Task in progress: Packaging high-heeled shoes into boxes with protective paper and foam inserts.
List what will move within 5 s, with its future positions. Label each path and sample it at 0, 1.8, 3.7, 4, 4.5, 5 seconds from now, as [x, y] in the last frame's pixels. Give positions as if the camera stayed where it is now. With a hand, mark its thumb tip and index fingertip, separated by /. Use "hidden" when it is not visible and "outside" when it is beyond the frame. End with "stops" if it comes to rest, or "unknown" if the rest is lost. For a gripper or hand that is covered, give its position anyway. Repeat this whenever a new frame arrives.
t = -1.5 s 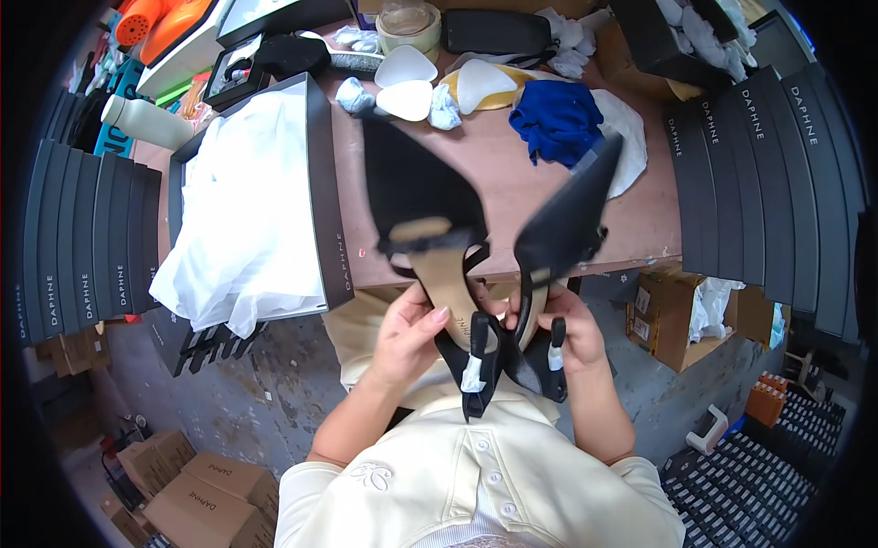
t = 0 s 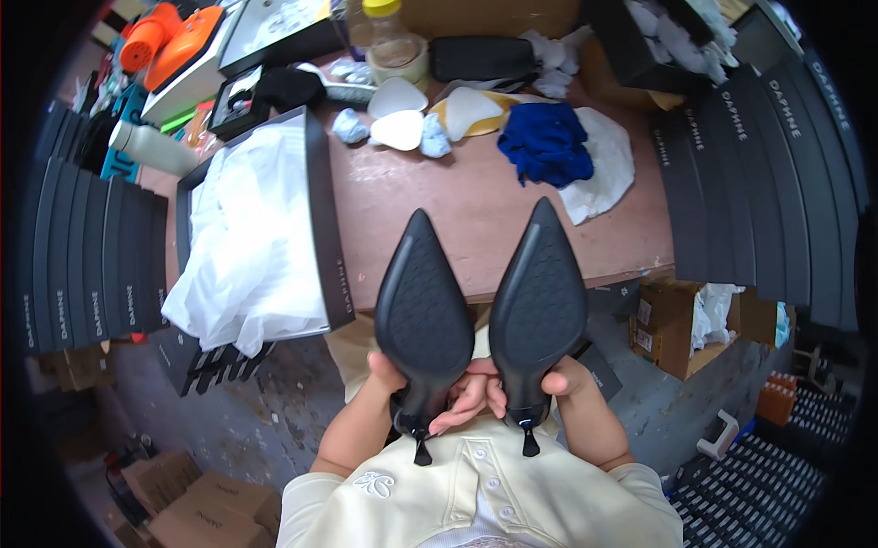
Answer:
black high-heeled shoe: [424, 322] [423, 246] [426, 239] [418, 227] stops
black high-heeled shoe: [538, 315] [507, 208] [507, 208] [516, 220] [518, 224] [506, 200]
white foam toe pad: [398, 130] [399, 108] hidden [397, 197] stops
crumpled tissue ball: [435, 136] [435, 136] [510, 205] [495, 194] [496, 204] [502, 179]
left hand: [352, 331]/[481, 383] [408, 133]/[406, 138] [421, 229]/[417, 213] [484, 204]/[471, 157] [475, 185]/[482, 154] [481, 192]/[483, 162]
right hand: [566, 381]/[464, 369] [528, 217]/[519, 191] [521, 201]/[506, 175] [523, 209]/[508, 192] [517, 205]/[519, 188] [503, 188]/[502, 156]

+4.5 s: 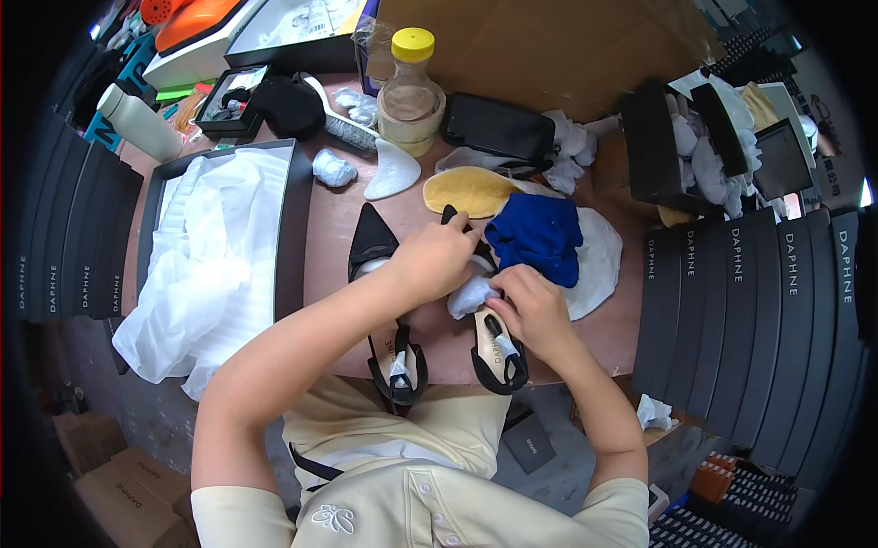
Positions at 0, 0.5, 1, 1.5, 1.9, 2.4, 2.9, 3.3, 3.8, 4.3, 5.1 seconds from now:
black high-heeled shoe: [386, 308] [386, 308] [377, 277] [410, 299] [390, 308] [398, 315] [400, 315] [407, 320] [408, 315] [409, 312] [394, 308]
black high-heeled shoe: [491, 329] [487, 316] [432, 324] stops
translucent toe insert: [392, 171] [392, 171] [390, 175] [383, 181] [376, 285] hidden hidden hidden hidden hidden [390, 285]
crumpled tissue ball: [472, 295] [485, 268] hidden hidden hidden hidden hidden hidden hidden hidden hidden
crumpled tissue ball: [333, 169] [333, 169] [333, 169] [333, 169] [333, 169] [333, 169] [359, 158] [381, 294] [383, 282] [394, 268] hidden
left hand: [456, 269]/[471, 234] [460, 276]/[470, 244] [440, 361]/[448, 314] [377, 297]/[387, 237] [356, 265]/[355, 210] [379, 289]/[394, 231] [398, 277]/[393, 253] [373, 287]/[388, 229] [386, 307]/[380, 241] [384, 280]/[381, 245] [244, 200]/[257, 166]
right hand: [494, 301]/[501, 287] [483, 280]/[491, 247] [408, 176]/[417, 161] [391, 185]/[404, 149] [412, 284]/[410, 274] [399, 266]/[395, 247] [375, 186]/[352, 159] [392, 309]/[391, 282] [399, 290]/[393, 260] [393, 279]/[398, 245] [423, 438]/[417, 383]

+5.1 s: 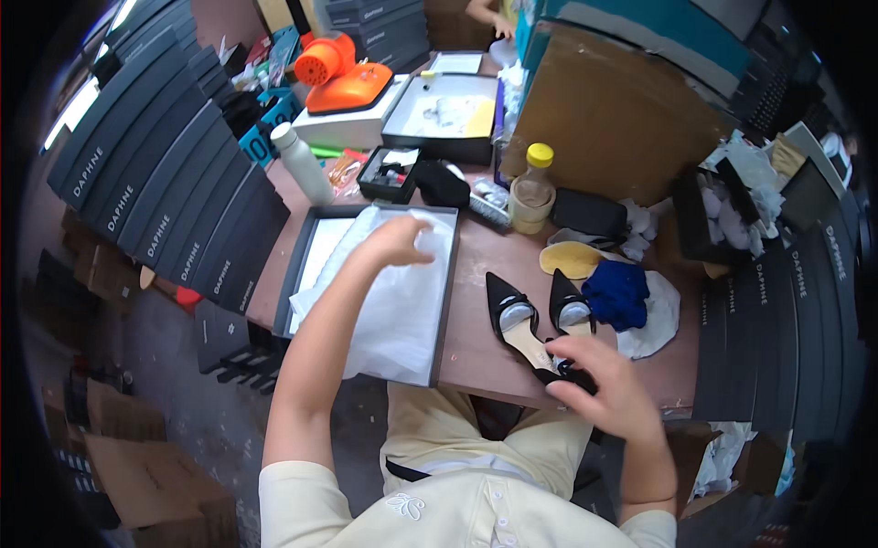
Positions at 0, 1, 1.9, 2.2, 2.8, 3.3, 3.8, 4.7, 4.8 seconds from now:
black high-heeled shoe: [523, 329] [523, 329] [523, 329] [527, 330] [596, 420] [562, 396] [529, 305] hidden hidden
white tissue shoe bag: [377, 295] [588, 355] [413, 288] [391, 294] [586, 294] [517, 370] [553, 331] [586, 313] [596, 318]
left hand: [417, 242]/[430, 221] [482, 337]/[502, 286] [331, 262]/[346, 219] [374, 225]/[408, 204] [595, 215]/[591, 203] [530, 380]/[558, 356] [441, 439]/[441, 377] [427, 357]/[400, 340] [370, 349]/[347, 362]
right hand: [554, 387]/[555, 348] [663, 322]/[672, 288] [555, 367]/[567, 334] [550, 378]/[556, 364] [649, 521]/[616, 503] [592, 412]/[563, 407] [510, 371]/[518, 348] [634, 345]/[629, 320] [638, 350]/[632, 326]

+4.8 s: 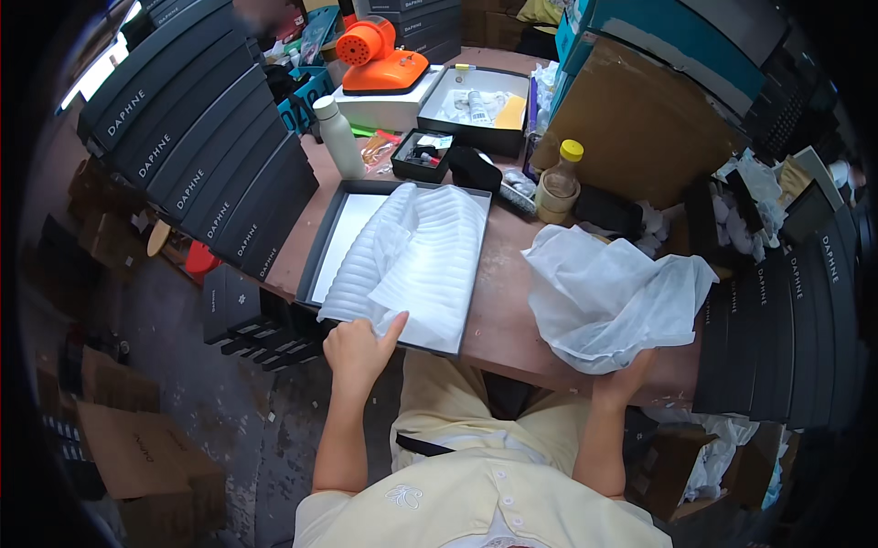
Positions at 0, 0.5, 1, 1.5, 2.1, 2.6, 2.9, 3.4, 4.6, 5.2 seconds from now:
black high-heeled shoe: [612, 337] [612, 337] [612, 337] [612, 337] [612, 337] [612, 337] [607, 315] [647, 422] [618, 405] [572, 360]
white tissue shoe bag: [613, 299] [662, 334] [441, 235] hidden hidden hidden hidden hidden hidden hidden
white tissue shoe bag: [428, 267] [498, 216] [596, 259] [596, 259] [602, 262] [605, 250] [586, 245] [630, 313] [661, 387] [581, 391]
ribbed white foam sheet: [384, 255] [400, 274] [451, 250] [429, 257] [476, 261] [587, 303] stops
left hand: [396, 321]/[369, 333] [549, 319]/[552, 308] [383, 364]/[391, 369] [417, 287]/[417, 243] [433, 281]/[446, 258] [570, 214]/[556, 195] [592, 168]/[536, 188] [664, 264]/[618, 257] [611, 323]/[623, 316] [671, 287]/[670, 326]
right hand: [650, 332]/[644, 311] [645, 373]/[684, 365] [440, 247]/[447, 240] [429, 298]/[443, 272] [641, 250]/[654, 244] [540, 343]/[544, 323] [587, 361]/[617, 323] [664, 493]/[660, 488] [580, 458]/[609, 423] [575, 376]/[609, 306]

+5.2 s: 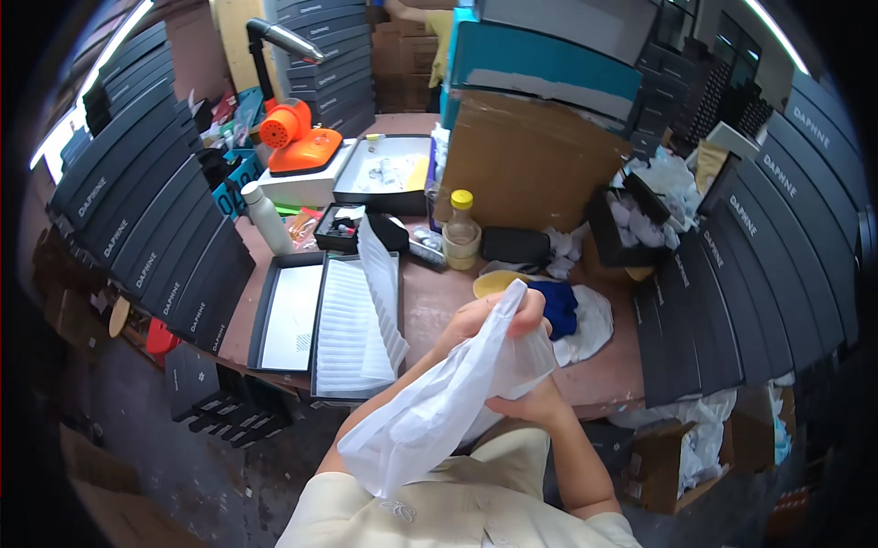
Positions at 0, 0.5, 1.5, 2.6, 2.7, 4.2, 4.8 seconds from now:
black high-heeled shoe: [480, 384] [581, 424] [353, 300] hidden hidden hidden hidden
white tissue shoe bag: [446, 397] [570, 430] [355, 307] hidden hidden hidden hidden
dark gray shoe box: [357, 326] [357, 326] [357, 326] [351, 290] [363, 297] hidden hidden
dark gray shoe box lid: [289, 314] [289, 314] [289, 314] [350, 282] [362, 290] hidden hidden
left hand: [511, 296]/[533, 330] [572, 405]/[583, 377] [379, 359]/[377, 315] [265, 374]/[272, 351] [273, 365]/[272, 341] unknown
right hand: [488, 398]/[506, 330] [588, 414]/[600, 389] [341, 268]/[343, 262] [383, 275]/[384, 259] [395, 284]/[394, 273] unknown

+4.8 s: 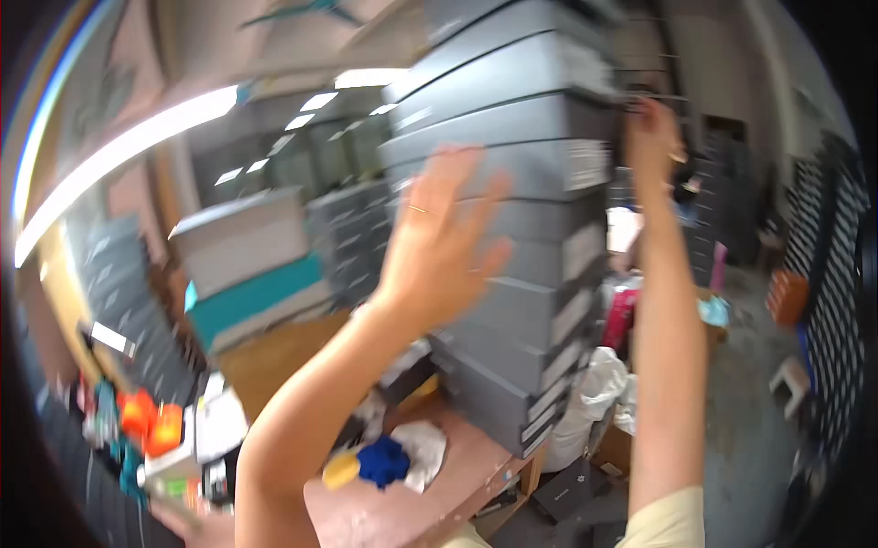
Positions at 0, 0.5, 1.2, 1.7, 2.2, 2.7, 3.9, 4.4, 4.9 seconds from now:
small red stamp: hidden [212, 496] [288, 519] [401, 529] [603, 81] [561, 36] [374, 508] [212, 497] [186, 485]
left hand: [496, 240]/[504, 173] [223, 496]/[218, 492] [229, 473]/[229, 480] [379, 513]/[390, 498] outside/[477, 1] outside/[457, 10] [319, 501]/[343, 516] [212, 505]/[216, 509] unknown
right hand: [635, 115]/[638, 102] [516, 479]/[512, 476] [389, 526]/[385, 512] [395, 538]/[403, 522] [634, 74]/[633, 86] [578, 42]/[595, 54] [335, 512]/[342, 501] [359, 533]/[354, 522] [407, 537]/[404, 525]

